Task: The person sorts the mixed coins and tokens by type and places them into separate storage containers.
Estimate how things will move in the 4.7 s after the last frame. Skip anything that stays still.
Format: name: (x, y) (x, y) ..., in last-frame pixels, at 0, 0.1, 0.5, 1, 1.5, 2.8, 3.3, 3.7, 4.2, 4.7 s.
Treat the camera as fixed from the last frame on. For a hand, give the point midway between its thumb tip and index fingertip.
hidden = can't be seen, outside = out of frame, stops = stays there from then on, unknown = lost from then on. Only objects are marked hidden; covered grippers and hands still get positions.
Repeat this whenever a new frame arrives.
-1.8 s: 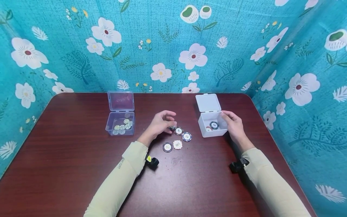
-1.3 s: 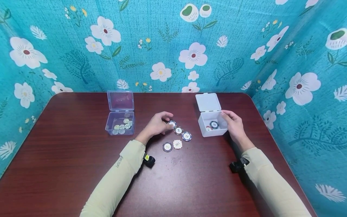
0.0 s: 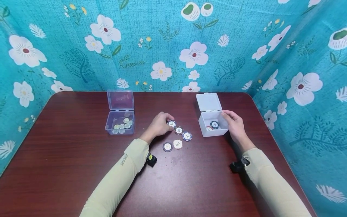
blue and white poker chip: (172, 124) (172, 124) (172, 124) (171, 124) (171, 125) (186, 120) (195, 121) (201, 121) (206, 122) (212, 122)
left hand: (177, 125) (177, 125) (176, 125) (176, 125) (176, 126) (189, 121) (197, 121) (203, 121) (208, 122) (214, 122)

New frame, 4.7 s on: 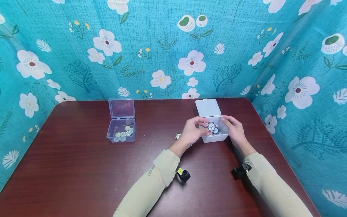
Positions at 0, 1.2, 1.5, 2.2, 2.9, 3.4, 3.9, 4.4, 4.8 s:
left hand: (213, 127) (198, 130) (197, 133) (194, 140) (193, 142) (193, 143) (193, 142) stops

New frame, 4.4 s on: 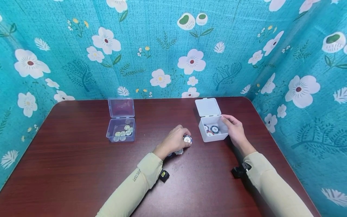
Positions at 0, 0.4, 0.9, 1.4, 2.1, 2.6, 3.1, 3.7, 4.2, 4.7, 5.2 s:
blue and white poker chip: (187, 140) (187, 139) (189, 137) (195, 128) (203, 125) (210, 125) (215, 129) stops
left hand: (193, 140) (193, 139) (195, 138) (200, 128) (208, 124) (213, 124) (218, 126) (212, 128) (198, 131) (182, 131) (179, 132)

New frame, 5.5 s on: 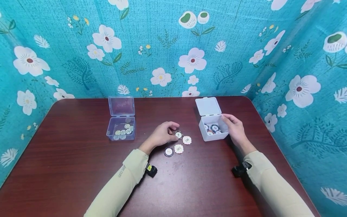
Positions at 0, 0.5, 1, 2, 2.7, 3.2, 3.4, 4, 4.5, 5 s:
dark brown and white poker chip: (178, 135) (178, 134) (179, 135) (178, 135) (177, 135) (177, 134) (178, 134) (185, 129) (194, 126) (202, 124)
left hand: (181, 133) (183, 134) (183, 135) (183, 136) (181, 136) (181, 135) (182, 135) (189, 130) (196, 125) (204, 125)

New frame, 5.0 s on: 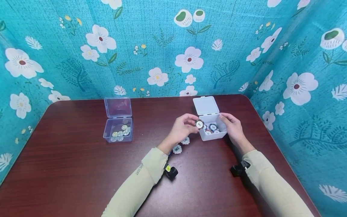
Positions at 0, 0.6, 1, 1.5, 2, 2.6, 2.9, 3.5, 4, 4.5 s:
dark brown and white poker chip: (200, 124) (207, 123) (209, 123) (208, 131) stops
left hand: (201, 125) (208, 123) (211, 123) (213, 125) (201, 126) (180, 138) (171, 143) (170, 152) stops

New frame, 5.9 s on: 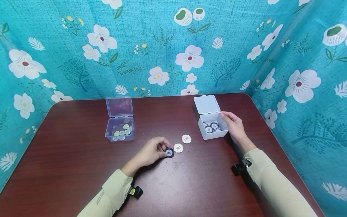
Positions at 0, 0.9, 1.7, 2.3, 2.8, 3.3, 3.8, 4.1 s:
purple and white poker chip: (169, 153) (176, 146) (191, 133) (202, 127) (208, 120) (213, 117) (213, 118) (215, 124)
left hand: (171, 153) (177, 146) (192, 133) (203, 127) (209, 121) (213, 118) stops

